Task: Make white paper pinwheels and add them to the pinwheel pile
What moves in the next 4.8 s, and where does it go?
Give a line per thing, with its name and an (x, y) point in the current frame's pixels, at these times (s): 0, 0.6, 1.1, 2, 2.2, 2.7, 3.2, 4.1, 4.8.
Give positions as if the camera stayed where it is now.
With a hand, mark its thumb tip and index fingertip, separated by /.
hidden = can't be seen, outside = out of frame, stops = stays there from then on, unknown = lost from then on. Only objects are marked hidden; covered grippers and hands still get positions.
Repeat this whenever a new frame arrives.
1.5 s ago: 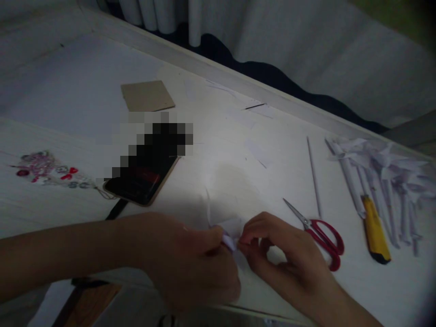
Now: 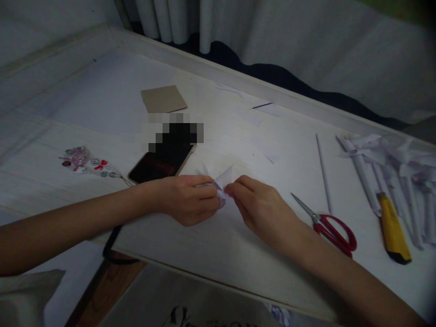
white paper pinwheel: (220, 188) (218, 184) (217, 183) (228, 183) (232, 188) (240, 192) (245, 190) (245, 186) (297, 165)
left hand: (213, 208)/(214, 206) (214, 209)/(208, 208) (213, 209)/(209, 208) (225, 193)/(223, 167) (232, 191)/(232, 180) (238, 190)/(239, 193) (246, 185)/(243, 202) (250, 202)/(258, 189) (292, 185)/(286, 173)
right hand: (236, 197)/(225, 197) (231, 197)/(224, 203) (230, 199)/(223, 205) (249, 191)/(242, 190) (252, 192)/(246, 191) (255, 194)/(247, 192) (259, 194)/(249, 192) (254, 199)/(241, 193) (310, 216)/(317, 202)

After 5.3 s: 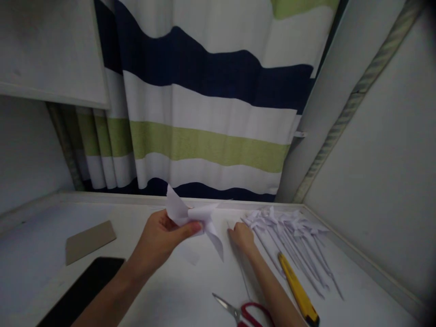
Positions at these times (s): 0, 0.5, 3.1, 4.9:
white paper pinwheel: (196, 221) (221, 266) (210, 217) (234, 201)
rolled white paper stick: (240, 256) (222, 218) (213, 241) (245, 225)
left hand: (202, 229)/(197, 220) (214, 268)/(222, 254) (196, 222)/(193, 217) (166, 187)/(173, 190)
right hand: (231, 225)/(233, 221) (222, 219)/(221, 220) (222, 250)/(217, 233) (243, 225)/(245, 222)

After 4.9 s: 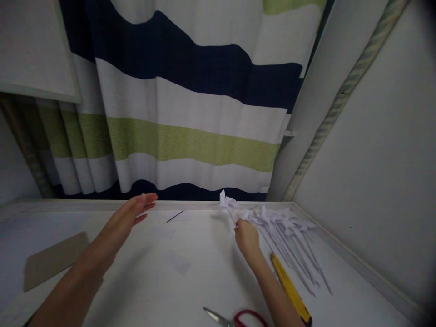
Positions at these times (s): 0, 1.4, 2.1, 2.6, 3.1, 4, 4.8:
white paper pinwheel: (225, 202) (228, 217) (227, 217) (227, 217) (227, 217) (222, 208) (256, 235)
rolled white paper stick: (237, 229) (234, 245) (253, 258) (253, 258) (253, 258) (243, 234) (302, 223)
yellow utility knife: (290, 289) (290, 289) (291, 286) (311, 292) (307, 290) (297, 276) hidden
left hand: (147, 194)/(156, 196) (203, 241)/(202, 230) (236, 240)/(235, 237) (254, 238)/(251, 235) (251, 241)/(248, 237) (224, 209)/(222, 205) (260, 239)/(265, 224)
right hand: (235, 228)/(237, 224) (236, 237)/(238, 233) (285, 274)/(285, 267) (311, 294)/(304, 288) (305, 289)/(301, 284) (241, 239)/(243, 238) (264, 250)/(267, 225)

